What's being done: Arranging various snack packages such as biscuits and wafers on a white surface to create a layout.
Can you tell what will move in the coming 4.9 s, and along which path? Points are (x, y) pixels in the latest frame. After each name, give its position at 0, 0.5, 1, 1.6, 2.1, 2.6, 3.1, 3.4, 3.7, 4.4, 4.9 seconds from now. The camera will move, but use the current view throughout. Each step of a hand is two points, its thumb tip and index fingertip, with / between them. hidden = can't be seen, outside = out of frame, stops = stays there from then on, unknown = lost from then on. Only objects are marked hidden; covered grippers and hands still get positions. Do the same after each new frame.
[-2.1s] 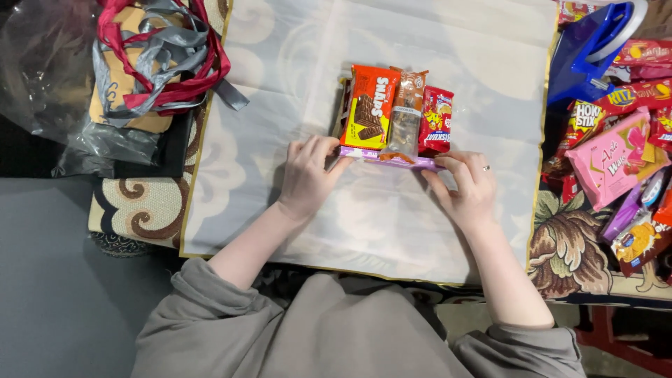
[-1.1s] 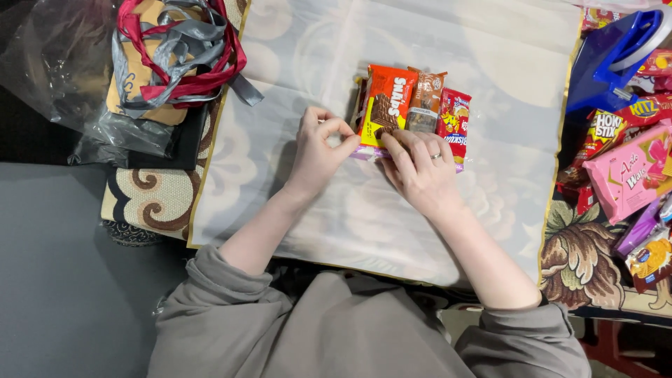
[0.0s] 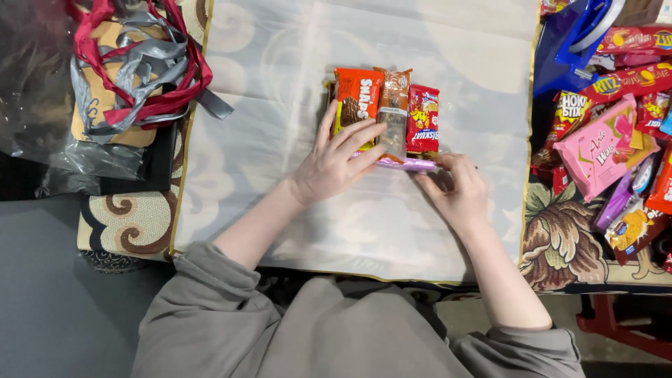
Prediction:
purple Matmat wafer box: (393, 162) (397, 159) (408, 159) (406, 160) (405, 156) (405, 158) (407, 219) stops
left hand: (383, 161)/(383, 148) (378, 159)/(375, 160) (381, 157)/(386, 156) (382, 151)/(385, 157) (385, 147)/(388, 154) (385, 149)/(388, 155) (370, 139)/(377, 119) (375, 142)/(377, 103) (377, 153)/(377, 104) (379, 157)/(379, 107) (383, 148)/(379, 104)
right hand: (417, 172)/(438, 160) (423, 162)/(439, 158) (420, 146)/(411, 143) (422, 171)/(435, 155) (419, 161)/(421, 135) (424, 169)/(431, 153) (449, 184)/(452, 183) (415, 149)/(410, 133) (415, 152)/(405, 152) (391, 148)/(400, 128) (400, 91)/(394, 62)

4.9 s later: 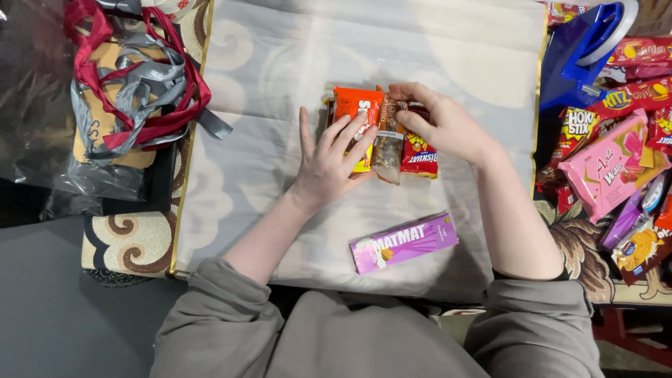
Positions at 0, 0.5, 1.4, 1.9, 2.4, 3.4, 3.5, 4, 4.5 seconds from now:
purple Matmat wafer box: (403, 242) (403, 242) (412, 219) (483, 180) (653, 128) stops
left hand: (382, 170)/(377, 128) (381, 174)/(377, 130) (367, 171)/(370, 150) (388, 182)/(388, 181) (391, 183)/(390, 186) (389, 184)/(390, 181) stops
right hand: (399, 116)/(393, 86) (397, 97)/(380, 84) (442, 221)/(445, 216) (516, 196)/(527, 181) outside (600, 195)/(621, 168) (608, 202)/(615, 177) (641, 154)/(641, 141) outside

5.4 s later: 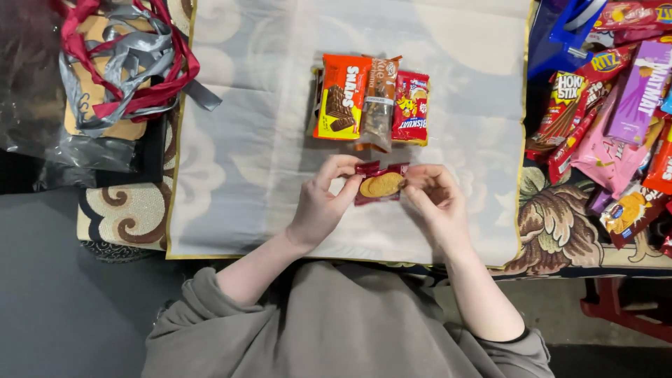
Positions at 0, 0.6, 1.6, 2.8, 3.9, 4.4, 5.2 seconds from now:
small dark red packet with round biscuit picture: (380, 184) (353, 193) (402, 158) (410, 138) (397, 179) (408, 181) (405, 189)
left hand: (358, 178)/(360, 162) (345, 199)/(337, 204) (376, 135)/(374, 133) (391, 143)/(383, 141) (383, 160)/(381, 168) (384, 163)/(393, 155) (400, 181)/(396, 180)
right hand: (407, 188)/(414, 169) (380, 202)/(388, 190) (423, 167)/(422, 143) (420, 144)/(428, 131) (414, 182)/(416, 161) (431, 168)/(430, 168) (573, 206)/(555, 195)

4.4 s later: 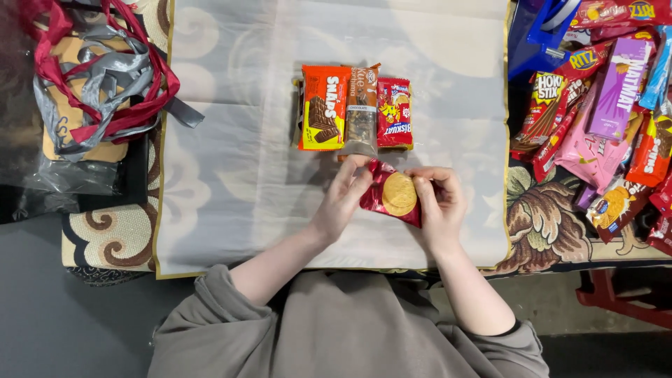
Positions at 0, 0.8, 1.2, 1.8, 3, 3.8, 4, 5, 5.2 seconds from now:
small dark red packet with round biscuit picture: (395, 193) (391, 201) (397, 201) (430, 117) (401, 103) stops
left hand: (371, 174)/(380, 165) (388, 190)/(385, 190) (391, 186)/(394, 180) (363, 110)/(366, 85) (386, 130)/(385, 94) (369, 111)/(375, 79) (374, 112)/(380, 86) (387, 123)/(383, 102) (386, 123)/(389, 99)
right hand: (419, 175)/(418, 176) (561, 205)/(543, 195) (525, 197)/(502, 168) (451, 125)/(459, 116) (402, 109)/(417, 81) (390, 129)/(384, 104) (389, 130)/(384, 104) (389, 129)/(395, 93) (444, 93)/(434, 93)

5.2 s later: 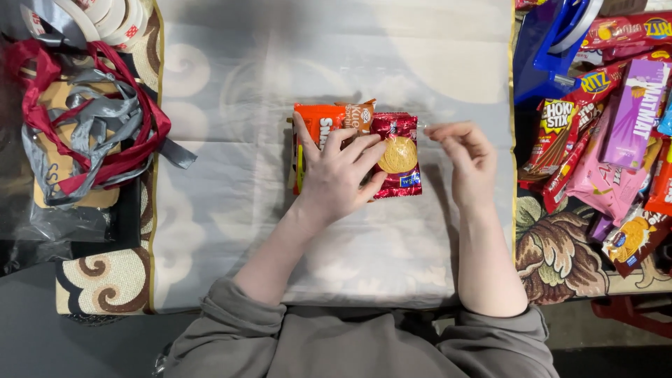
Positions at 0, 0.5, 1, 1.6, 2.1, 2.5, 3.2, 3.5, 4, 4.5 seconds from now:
small dark red packet with round biscuit picture: (397, 155) (395, 159) (393, 162) (393, 161) (545, 178) (550, 197) (558, 228) (558, 228) (550, 223) (544, 220)
left hand: (383, 168)/(386, 144) (385, 172)/(387, 149) (384, 172)/(387, 151) (384, 171)/(385, 150) (301, 125)/(314, 119) (341, 141)/(348, 135) (420, 235)/(418, 242) (412, 245)/(407, 241) (426, 249)/(398, 241) (412, 254)/(410, 237)
right hand: (444, 136)/(434, 135) (405, 164)/(418, 148) (406, 162)/(419, 145) (411, 155)/(420, 140) (565, 176)/(579, 170) (531, 191)/(542, 178) (430, 239)/(413, 208) (480, 202)/(477, 195) (526, 191)/(512, 188) (569, 213)/(560, 240)

